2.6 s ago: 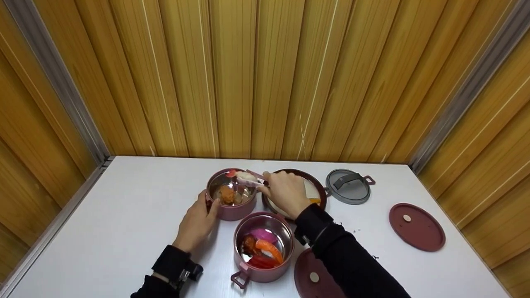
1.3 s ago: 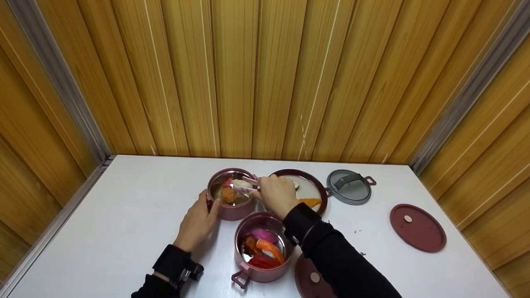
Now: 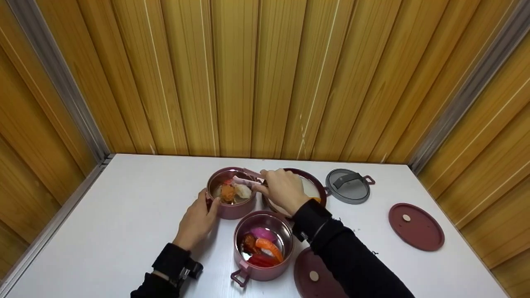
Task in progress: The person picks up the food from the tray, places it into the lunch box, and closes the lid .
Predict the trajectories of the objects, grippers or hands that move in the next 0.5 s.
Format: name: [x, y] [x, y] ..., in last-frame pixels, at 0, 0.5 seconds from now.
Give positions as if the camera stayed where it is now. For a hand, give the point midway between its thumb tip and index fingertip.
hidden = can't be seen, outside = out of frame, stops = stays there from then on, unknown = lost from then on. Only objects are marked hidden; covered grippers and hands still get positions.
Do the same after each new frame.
pink tongs: [253, 180] [273, 174]
right hand: [263, 187] [278, 181]

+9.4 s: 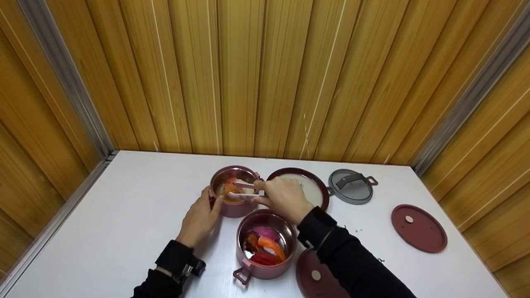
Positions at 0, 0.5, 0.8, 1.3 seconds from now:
pink tongs: [251, 192] [257, 187] [261, 183] [281, 177]
right hand: [257, 196] [261, 190] [268, 188] [287, 181]

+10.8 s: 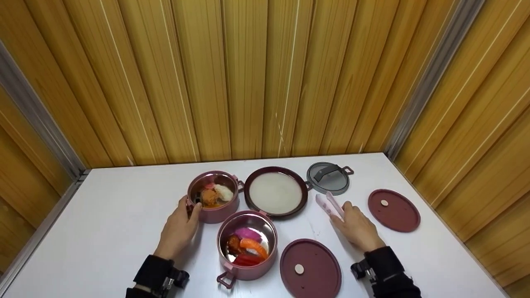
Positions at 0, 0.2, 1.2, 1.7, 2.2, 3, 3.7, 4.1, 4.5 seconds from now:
maroon lid with white valve: [311, 268] [311, 268] [311, 268] [311, 270] [311, 271] [314, 265] [318, 245] [313, 236] [300, 229]
left hand: [197, 202] [197, 202] [196, 202] [195, 201] [195, 200] [204, 198] [231, 206] [256, 221] [270, 230]
right hand: [342, 216] [341, 217] [329, 232] [324, 253] [327, 254] [333, 251] [339, 240] [334, 230] [322, 220]

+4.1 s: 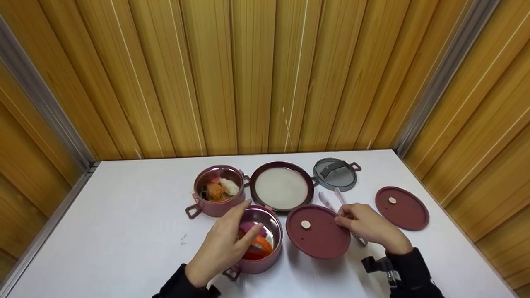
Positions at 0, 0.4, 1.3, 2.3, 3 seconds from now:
maroon lid with white valve: [318, 232] [305, 224] [276, 218] [254, 231] [253, 233]
left hand: [262, 215] [275, 225] [266, 224] [244, 235] [244, 237]
right hand: [340, 226] [328, 216] [298, 208] [274, 232] [276, 234]

